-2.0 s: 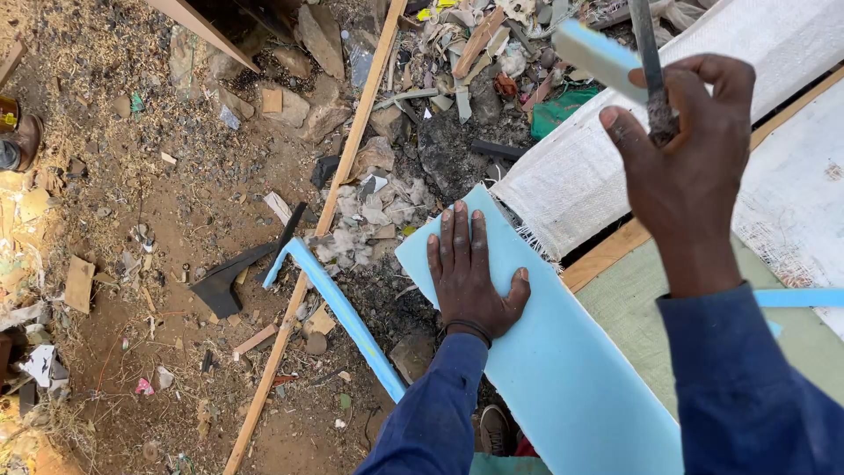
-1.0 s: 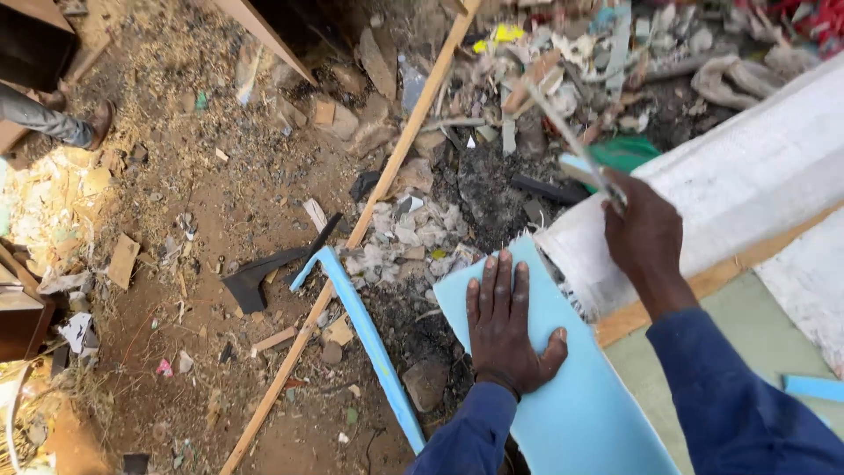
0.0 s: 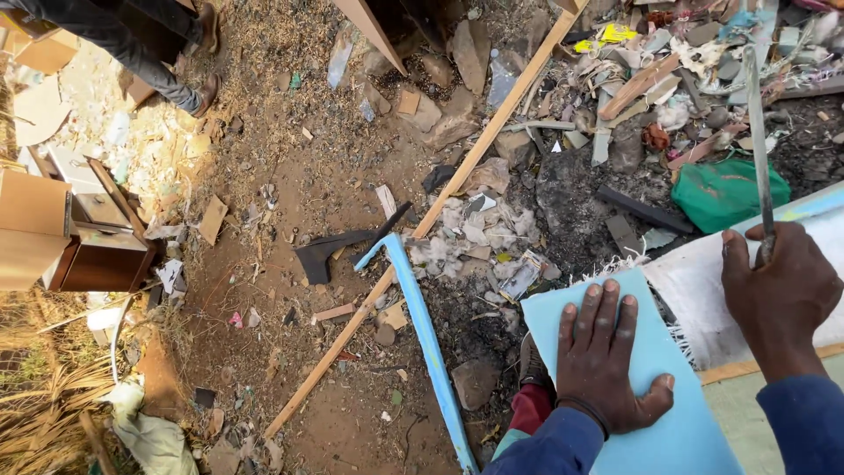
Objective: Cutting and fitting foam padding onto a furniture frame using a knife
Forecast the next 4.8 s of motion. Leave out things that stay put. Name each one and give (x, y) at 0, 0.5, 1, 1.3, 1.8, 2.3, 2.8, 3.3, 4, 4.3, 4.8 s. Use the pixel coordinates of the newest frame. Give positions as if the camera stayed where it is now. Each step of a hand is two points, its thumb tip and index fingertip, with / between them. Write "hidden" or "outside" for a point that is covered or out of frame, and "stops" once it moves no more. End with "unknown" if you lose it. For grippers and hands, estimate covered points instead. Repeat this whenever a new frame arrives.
long thin knife: (761, 165) (677, 240) (646, 215) (687, 296) (687, 289) (709, 306) (609, 368) (592, 375) (561, 352) (599, 417) (630, 459)
small rectangular blue foam block: (834, 284) outside outside stops
thin blue foam strip: hidden hidden hidden hidden hidden hidden hidden hidden (531, 325) (536, 340) (525, 354)
left hand: (665, 379)/(630, 297) (637, 319)/(638, 293) (647, 367)/(631, 295) (660, 366)/(634, 297) (671, 369)/(614, 308) (658, 434)/(578, 373) (515, 345)/(496, 312) (526, 306)/(527, 300) (519, 307)/(520, 307) (506, 315)/(511, 312) (483, 329)/(486, 324)
right hand: (732, 232)/(760, 241) (661, 297)/(672, 303) (650, 281)/(661, 280) (676, 366)/(698, 365) (694, 361)/(705, 368) (699, 368)/(705, 375) (631, 449)/(656, 432) (626, 469)/(629, 435) (598, 419)/(587, 379) outside outside

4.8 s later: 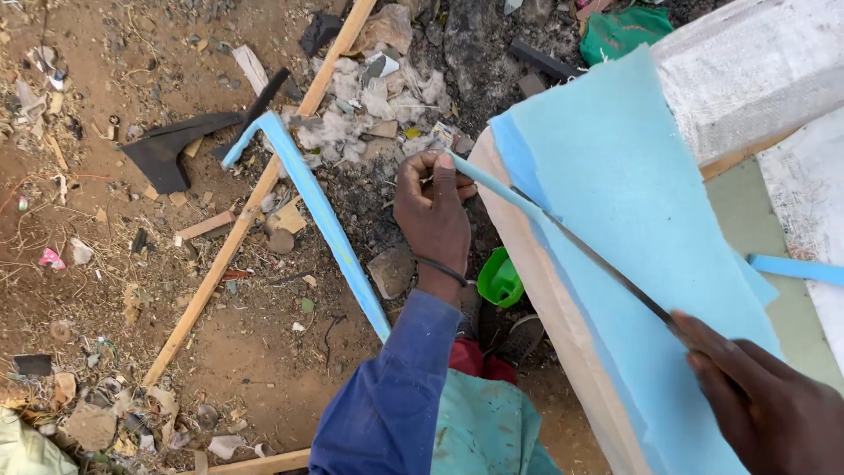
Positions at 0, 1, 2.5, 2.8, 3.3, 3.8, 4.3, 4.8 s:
long thin knife: (622, 280) (632, 323) (657, 380) (708, 428) (721, 458) outside outside (699, 440)
thin blue foam strip: (498, 187) (484, 224) (494, 263) (555, 319) (545, 319) (498, 313) (482, 321) (456, 287)
left hand: (443, 163)/(442, 159) (399, 193)/(401, 191) (618, 354)/(609, 362) (611, 360)/(604, 368) (590, 376)/(589, 379) (526, 378)/(522, 361) (633, 457)/(613, 434) (687, 460)/(653, 438)
right hand: (700, 360)/(683, 312) (730, 417)/(705, 370) (727, 455)/(701, 398) outside/(781, 474) outside outside outside outside

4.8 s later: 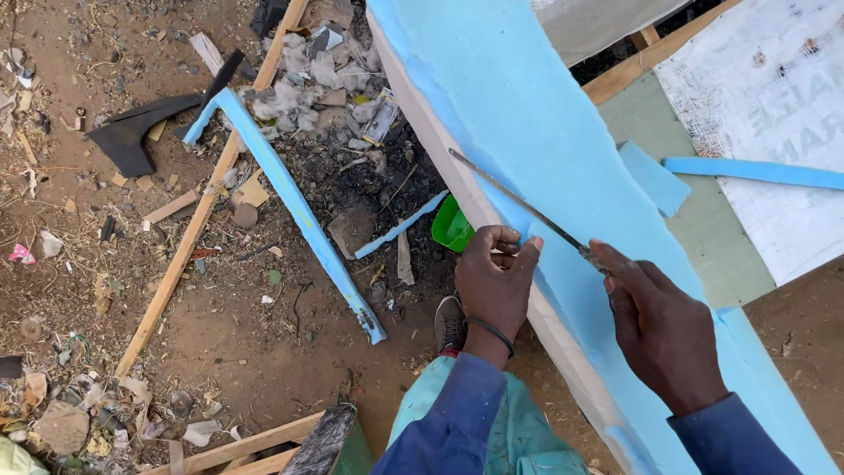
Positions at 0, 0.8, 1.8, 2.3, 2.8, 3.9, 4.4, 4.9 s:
long thin knife: (541, 218) (604, 296) (647, 348) (647, 367) (634, 368) (624, 377) (656, 420) (699, 473)
thin blue foam strip: hidden (538, 238) (556, 279) (545, 298) (535, 312) (544, 354) (536, 384) (534, 388)
left hand: (536, 241)/(516, 239) (544, 261)/(524, 261) (527, 278)/(516, 274) (505, 294)/(497, 289) (489, 301)/(482, 298) (590, 367)/(574, 358) (568, 383)/(559, 380) (547, 385)/(540, 388)
right hand: (616, 285)/(597, 243) (687, 389)/(665, 340) (734, 413)/(708, 372) (735, 428)/(708, 388) (708, 428)/(681, 380) (695, 440)/(668, 400) outside/(720, 461) outside

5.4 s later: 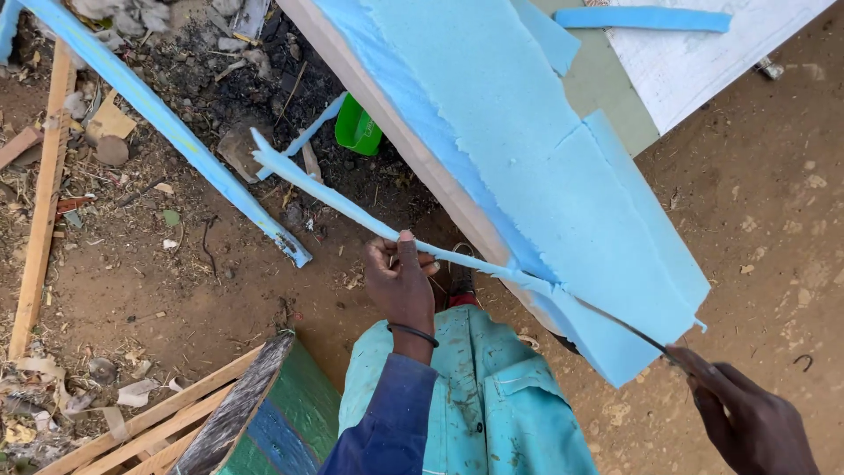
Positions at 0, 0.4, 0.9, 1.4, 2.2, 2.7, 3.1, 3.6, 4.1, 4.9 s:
long thin knife: (617, 321) (612, 325) (618, 336) (641, 356) (624, 362) (622, 251) (620, 144) (613, 142) (616, 148) outside
thin blue foam strip: (389, 232) (393, 246) (501, 262) (499, 277) (499, 318) (366, 359) (146, 208) stops
left hand: (404, 237)/(402, 243) (405, 248)/(400, 251) (578, 307)/(554, 314) (557, 321)/(543, 320) (549, 341)/(534, 334) (407, 341)/(397, 364) (645, 286)/(553, 267) (655, 341)/(569, 317) (565, 216)/(463, 213) (485, 83)/(389, 87)
right hand: (701, 387)/(678, 345) (685, 379)/(661, 341) (671, 389)/(650, 355) (711, 417)/(689, 383) (670, 404)/(648, 371) unknown

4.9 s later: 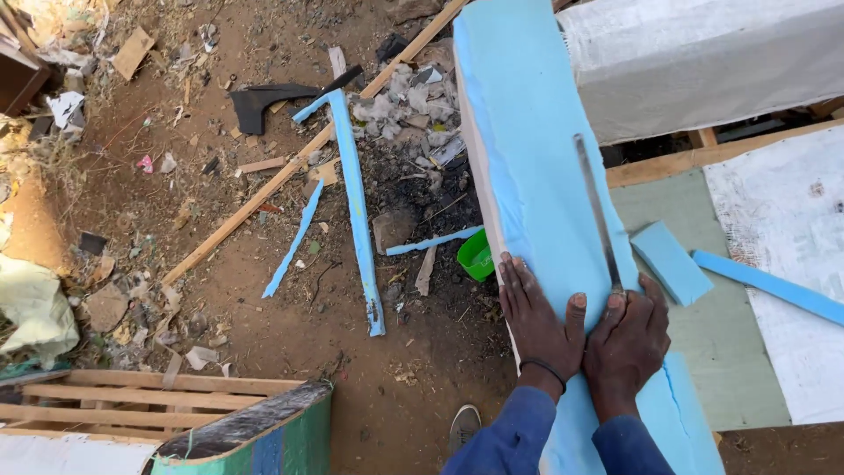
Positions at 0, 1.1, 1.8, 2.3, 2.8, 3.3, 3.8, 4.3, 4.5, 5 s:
long thin knife: (601, 227) hidden (581, 225) (655, 226) outside outside outside outside outside outside
tapered blue foam offcut: hidden hidden outside outside outside outside (797, 189) stops
left hand: (575, 293)/(507, 262) (513, 71)/(460, 69) (519, 27)/(455, 15) (588, 166)/(558, 120) outside outside outside outside outside outside

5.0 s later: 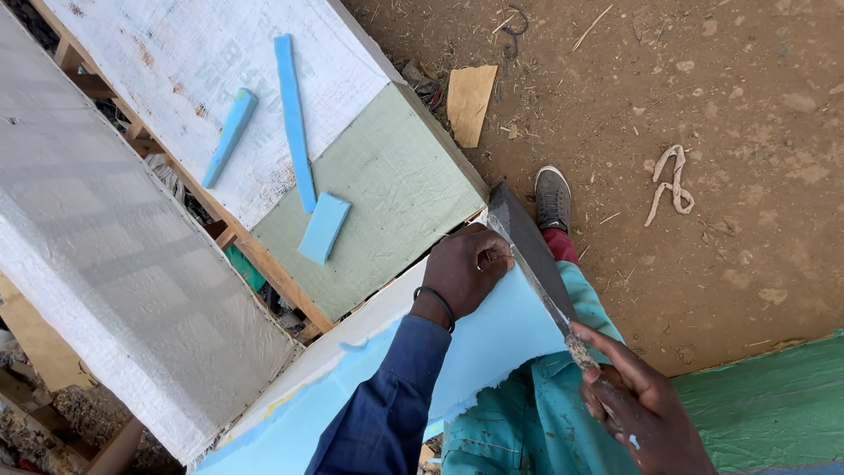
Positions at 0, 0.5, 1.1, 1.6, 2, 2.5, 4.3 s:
long thin knife: (545, 301) (550, 336) (514, 338) (524, 355) (530, 366) (521, 376) (447, 368)
ragged blue foam edge strip: hidden hidden (507, 273) (468, 284) (472, 293) (461, 296) (297, 307)
left hand: (507, 260)/(509, 260) (502, 253)/(504, 254) (506, 247)/(509, 250) (431, 291)/(416, 266) (424, 324)/(417, 312) (418, 320)/(413, 314) (320, 371)/(315, 368)
right hand: (586, 365)/(569, 317) (587, 423)/(582, 367) (533, 391)/(528, 345) unknown

